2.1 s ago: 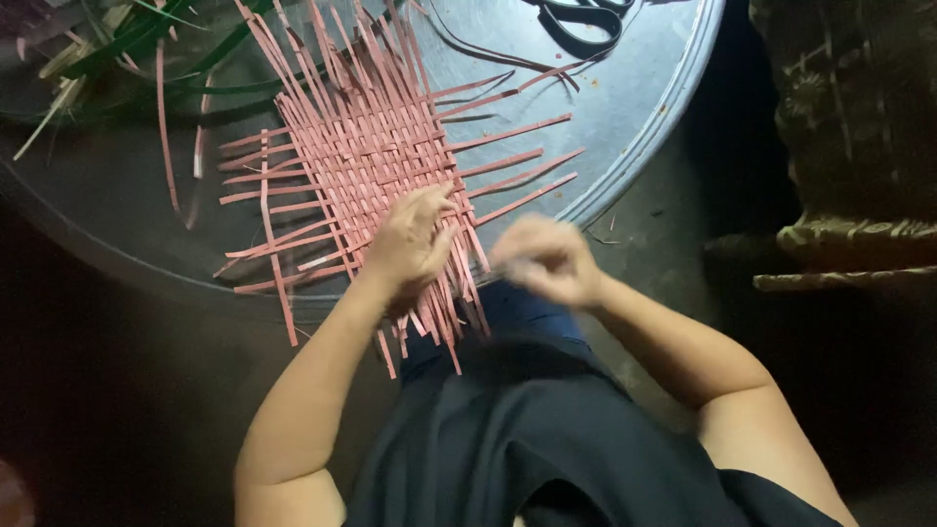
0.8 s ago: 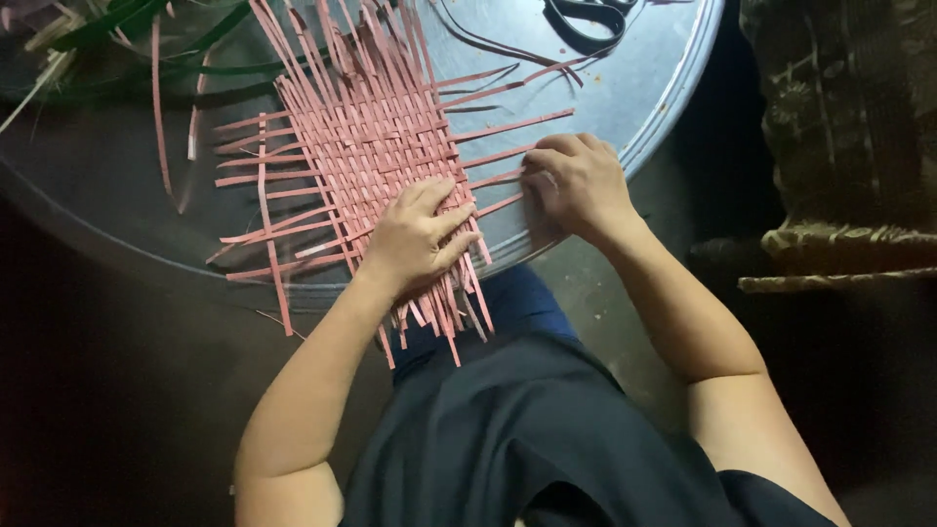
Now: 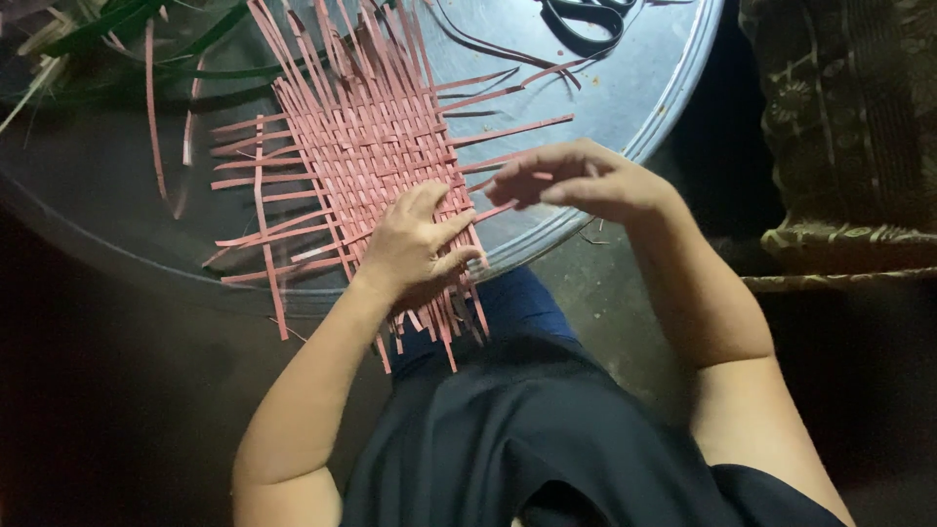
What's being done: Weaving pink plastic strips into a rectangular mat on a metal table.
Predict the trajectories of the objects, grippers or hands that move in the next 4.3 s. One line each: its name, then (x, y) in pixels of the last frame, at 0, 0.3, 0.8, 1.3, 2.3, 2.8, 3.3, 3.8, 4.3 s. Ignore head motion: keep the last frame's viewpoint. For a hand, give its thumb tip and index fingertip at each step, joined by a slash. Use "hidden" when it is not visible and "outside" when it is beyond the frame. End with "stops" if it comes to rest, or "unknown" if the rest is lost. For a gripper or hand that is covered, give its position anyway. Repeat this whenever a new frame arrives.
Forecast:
pink plastic strip: (495, 180) (483, 178) (460, 194) (459, 193) (457, 190) (472, 193) (470, 187) (465, 194) (474, 191)
left hand: (479, 249)/(471, 214) (475, 256)/(474, 214) (480, 256)/(457, 228) (481, 260)/(466, 219) (483, 253)/(456, 221) (482, 248)/(453, 218) (481, 248)/(453, 222) (476, 241)/(454, 218) (436, 208)/(439, 203)
right hand: (544, 200)/(495, 177) (495, 177)/(475, 171) (459, 202)/(460, 206) (459, 190)/(469, 197) (462, 190)/(469, 194) (481, 187)/(489, 189) (475, 183)/(485, 187) (475, 189)/(482, 190) (492, 186)/(497, 184)

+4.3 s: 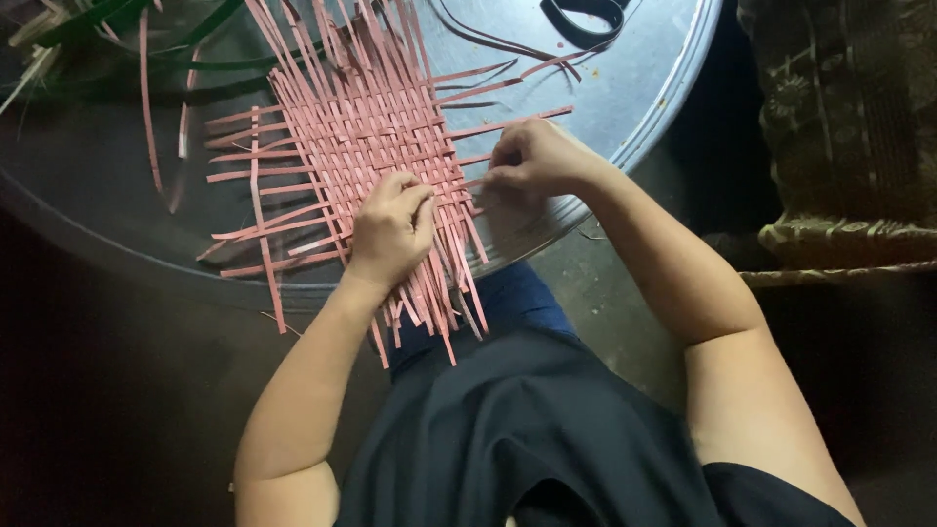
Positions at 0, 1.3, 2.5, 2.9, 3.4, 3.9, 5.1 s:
pink plastic strip: (468, 183) (456, 185) (449, 187) (432, 188) stops
left hand: (430, 201)/(433, 196) (430, 199)/(424, 198) (424, 185)/(409, 165) (403, 185)/(392, 175) (415, 197)/(430, 180) (410, 200)/(419, 181) (413, 201)/(401, 209)
right hand: (487, 178)/(492, 176) (475, 178)/(484, 180) (486, 183)/(484, 177) (472, 177)/(478, 174) (475, 184)/(479, 176) (458, 180)/(485, 172) (454, 185)/(482, 173)

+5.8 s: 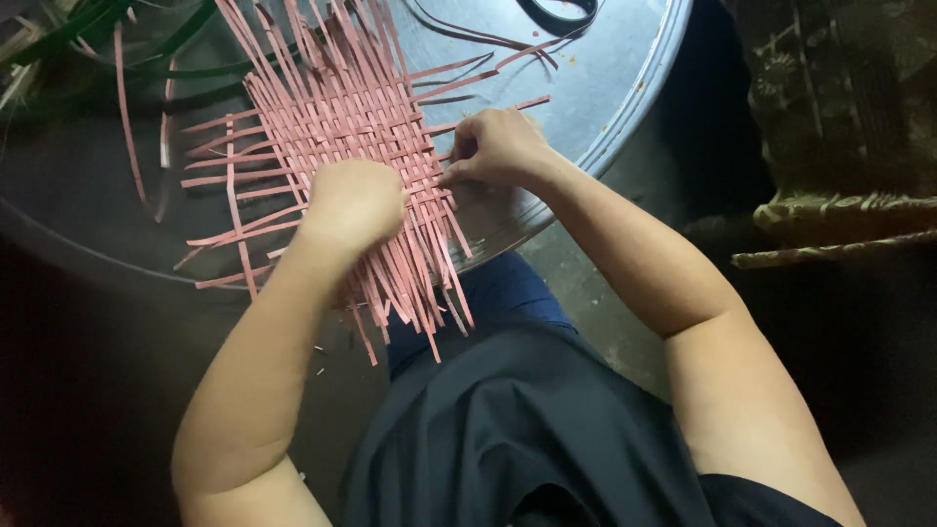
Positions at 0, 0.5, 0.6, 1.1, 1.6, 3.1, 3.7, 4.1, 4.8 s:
pink plastic strip: (419, 186) (430, 182) (430, 183) (421, 188) (415, 190) (379, 198) (381, 190) (390, 195) (398, 194)
left hand: (397, 204)/(386, 206) (399, 209)/(389, 212) (399, 202)/(393, 204) (395, 203)/(387, 201) (409, 197)/(400, 201) (360, 208)/(371, 176) (381, 205)/(380, 208) stops
right hand: (441, 177)/(458, 164) (440, 179)/(459, 165) (440, 176)/(457, 165) (443, 177)/(458, 164) (438, 180)/(458, 167) (390, 192)/(386, 186) (386, 167)/(386, 184) (387, 192)/(391, 199) (410, 193)/(421, 193)

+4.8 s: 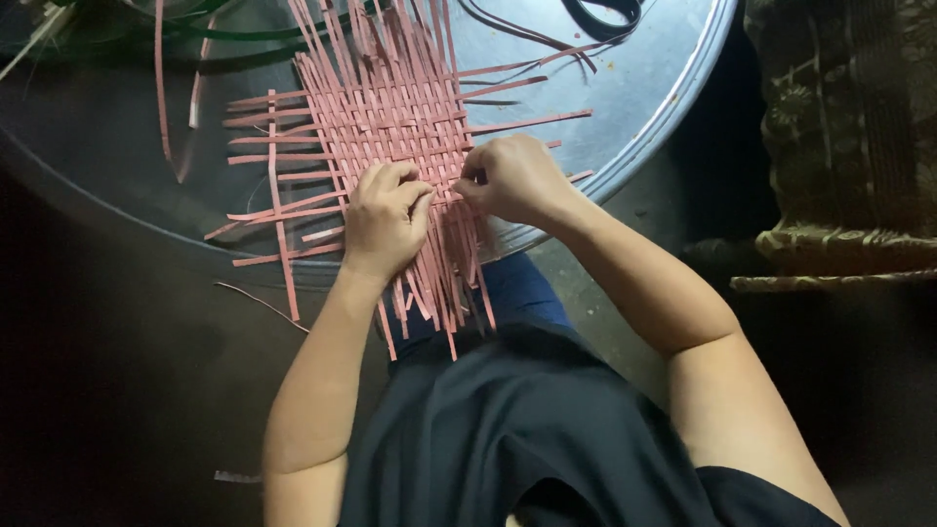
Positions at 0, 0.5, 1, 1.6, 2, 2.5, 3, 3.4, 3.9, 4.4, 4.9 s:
left hand: (431, 194)/(429, 195) (429, 196)/(429, 196) (431, 197)/(429, 196) (429, 198)/(428, 197) (428, 197)/(428, 197) (428, 199)/(428, 199) (414, 200)/(423, 190) (423, 198)/(425, 196) (427, 197)/(423, 199) (418, 191)/(412, 196) (422, 195)/(410, 196)

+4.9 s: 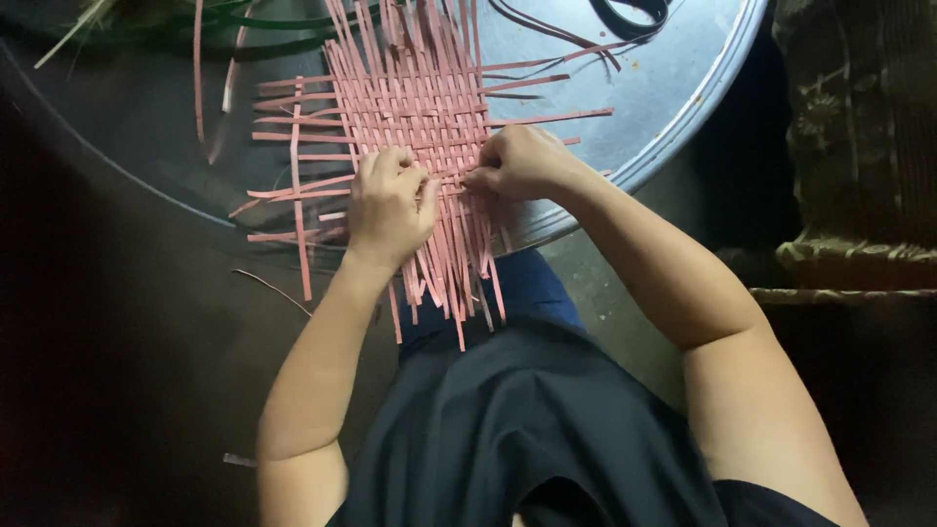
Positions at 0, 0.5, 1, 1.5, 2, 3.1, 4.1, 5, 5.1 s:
pink plastic strip: (451, 179) (451, 177) (456, 176) (437, 174) (441, 179) (446, 178) (441, 179) (402, 166) (407, 168)
left hand: (437, 182)/(425, 182) (438, 184)/(422, 187) (438, 180)/(417, 193) (407, 177)/(396, 192) (432, 180)/(414, 184) (432, 178)/(404, 192) (415, 166)/(400, 188) (411, 164)/(405, 177) (419, 171)/(410, 175)
right hand: (471, 181)/(485, 187) (468, 171)/(480, 182) (484, 213)/(481, 171) (482, 201)/(479, 174) (465, 191)/(464, 179) (470, 186)/(470, 172) (484, 177)/(487, 166) (401, 164)/(398, 165) (412, 170)/(411, 172)

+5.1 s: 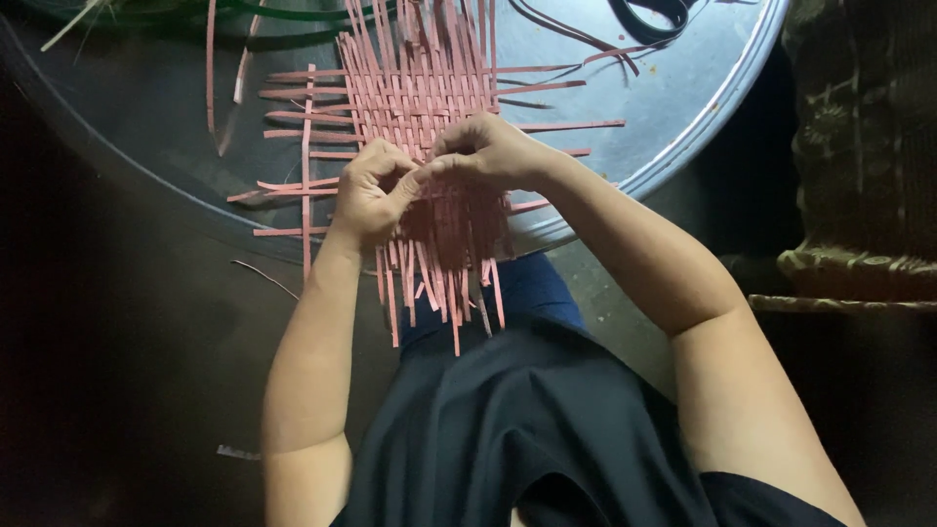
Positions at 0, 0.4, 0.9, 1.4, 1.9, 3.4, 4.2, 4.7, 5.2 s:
pink plastic strip: (422, 168) (437, 171) (437, 178) (441, 177) (437, 178) (446, 181) (438, 177) (448, 181) (446, 182)
left hand: (433, 172)/(424, 176) (423, 181)/(425, 178) (430, 185)/(429, 178) stops
right hand: (427, 170)/(425, 172) (443, 170)/(455, 179) (453, 179)/(461, 182) (448, 181)/(464, 184) (445, 181)/(458, 185) (460, 187)/(474, 182) (448, 198)/(461, 192) (466, 200)/(470, 200) (467, 194)/(474, 193)

